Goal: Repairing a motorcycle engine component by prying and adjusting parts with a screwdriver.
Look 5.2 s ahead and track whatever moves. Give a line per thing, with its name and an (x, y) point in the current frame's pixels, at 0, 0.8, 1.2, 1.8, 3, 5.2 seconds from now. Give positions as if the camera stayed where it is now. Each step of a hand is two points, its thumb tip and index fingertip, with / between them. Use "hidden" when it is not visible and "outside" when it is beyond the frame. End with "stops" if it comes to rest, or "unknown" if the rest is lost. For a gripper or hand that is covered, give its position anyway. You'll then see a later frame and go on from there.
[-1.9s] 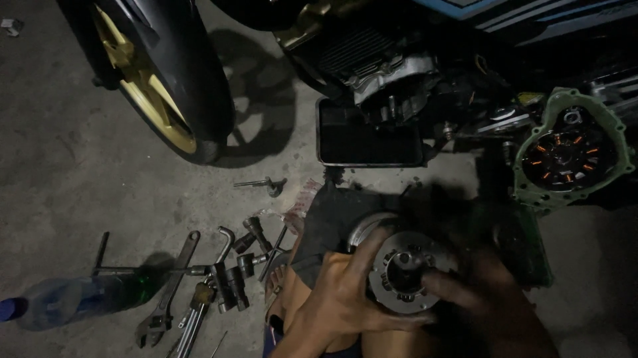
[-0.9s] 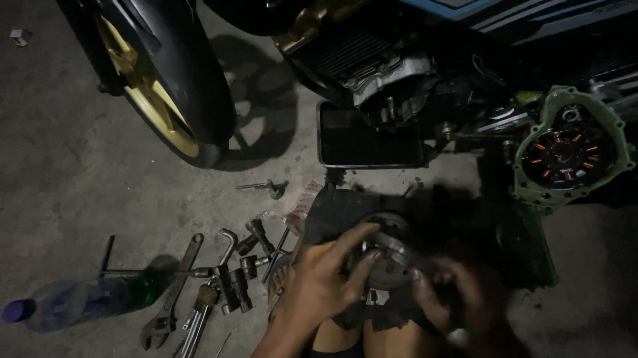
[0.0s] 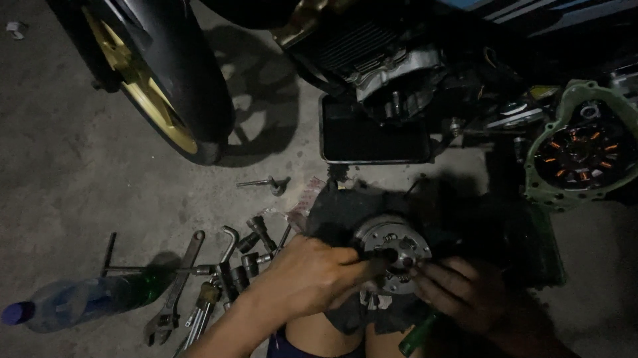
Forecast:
left hand: (361, 280)/(378, 265) (371, 270)/(378, 267) (350, 267)/(353, 262) (336, 296)/(347, 294) (319, 259)/(343, 253) (303, 287)/(327, 289)
right hand: (422, 292)/(420, 280) (426, 301)/(413, 276) (428, 303)/(431, 258) (418, 314)/(423, 282) (462, 272)/(471, 260) outside

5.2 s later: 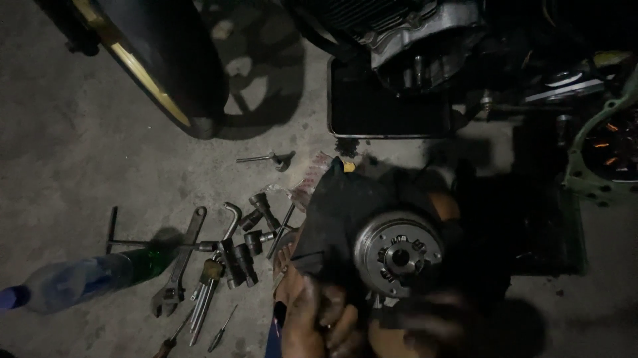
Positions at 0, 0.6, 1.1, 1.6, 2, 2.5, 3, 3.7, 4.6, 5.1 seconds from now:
green-handled screwdriver: hidden (410, 227) (407, 229) (401, 223) (434, 232) (459, 267) (406, 252) (410, 249) (408, 272) (405, 232)
left hand: (301, 279)/(327, 282) (385, 299)/(391, 215) (383, 299)/(388, 229) (378, 298)/(376, 219) (379, 296)/(385, 220) (376, 295)/(386, 221) (377, 292)/(393, 211) (380, 295)/(392, 215) (385, 287)/(395, 215) (383, 296)/(397, 227)
right hand: (350, 353)/(354, 339) (421, 250)/(428, 235) (427, 247)/(428, 231) (409, 240)/(425, 214) (436, 243)/(443, 224) (443, 269)/(455, 260) (424, 262)/(421, 232) (427, 262)/(419, 235) (441, 261)/(416, 236) (439, 241)/(422, 225)

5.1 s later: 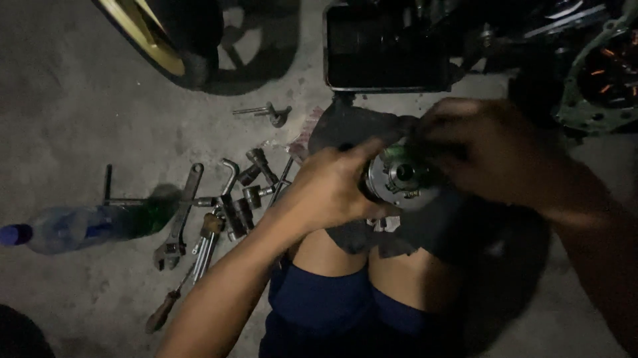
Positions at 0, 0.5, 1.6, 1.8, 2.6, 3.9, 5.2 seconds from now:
green-handled screwdriver: (403, 155) (390, 173) (394, 210) (392, 208) (395, 214) (394, 219) (401, 213)
left hand: (382, 214)/(394, 146) (377, 208)/(380, 139) (378, 217)/(381, 142) (374, 216)/(384, 142) (368, 217)/(385, 141) (368, 217)/(380, 151) (369, 224)/(380, 153)
right hand: (435, 161)/(419, 146) (429, 164)/(401, 146) (397, 205)/(403, 153) (412, 201)/(408, 151) (401, 179)/(401, 158) (401, 187)/(412, 157) (404, 179)/(410, 155)

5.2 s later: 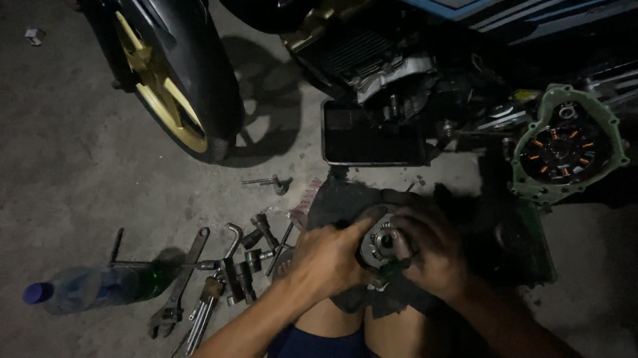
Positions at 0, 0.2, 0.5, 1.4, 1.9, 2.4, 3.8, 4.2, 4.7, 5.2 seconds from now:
left hand: (367, 278)/(374, 217) (366, 277)/(378, 214) (369, 278)/(377, 215) (372, 271)/(378, 221) (345, 258)/(377, 216) (350, 255)/(373, 222) (362, 270)/(376, 226) (358, 273)/(376, 230) (355, 266)/(378, 221) (353, 267)/(379, 216)
right hand: (395, 239)/(399, 219) (393, 238)/(397, 220) (397, 239)/(399, 222) (398, 260)/(392, 239) (404, 261)/(390, 231) (404, 265)/(390, 238) (397, 248)/(394, 214) (411, 259)/(399, 220) (404, 256)/(399, 223) (411, 259)/(395, 232)

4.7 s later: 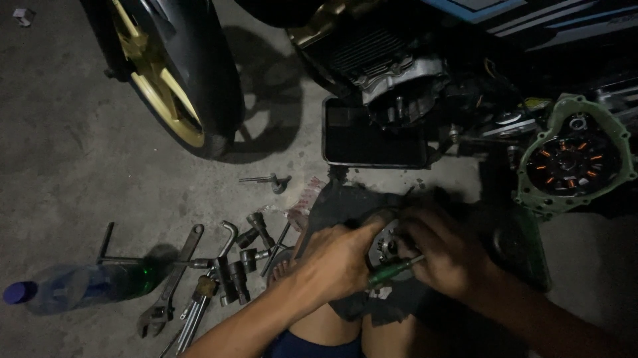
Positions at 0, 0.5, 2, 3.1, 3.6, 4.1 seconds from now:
green-handled screwdriver: (394, 271) (395, 274) (395, 271) (392, 276) (399, 267) (403, 237)
left hand: (362, 268)/(387, 222) (361, 268)/(388, 216) (366, 265)/(391, 212) (386, 267)/(390, 210) (373, 275)/(388, 211) (383, 271)/(394, 204)
right hand: (410, 257)/(406, 224) (417, 260)/(402, 232) (414, 251)/(416, 236) (413, 263)/(400, 236) (414, 261)/(399, 234) (428, 229)/(407, 207)

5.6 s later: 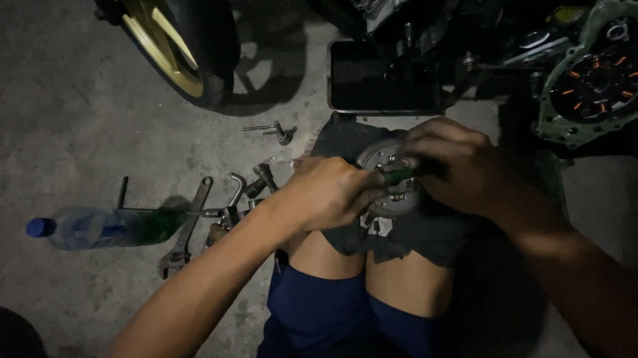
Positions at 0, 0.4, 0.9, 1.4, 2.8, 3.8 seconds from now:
green-handled screwdriver: (399, 175) (404, 175) (404, 194) (398, 201) (392, 204) (389, 204)
left hand: (368, 196)/(367, 191) (382, 209)/(371, 208) (383, 211)/(365, 142) (377, 212)/(390, 137) (368, 210)/(381, 150) (366, 214)/(377, 155)
right hand: (411, 156)/(403, 151) (407, 156)/(398, 152) (411, 168)/(401, 149) (408, 179)/(398, 146) (397, 192)/(397, 157) (413, 196)/(403, 176)

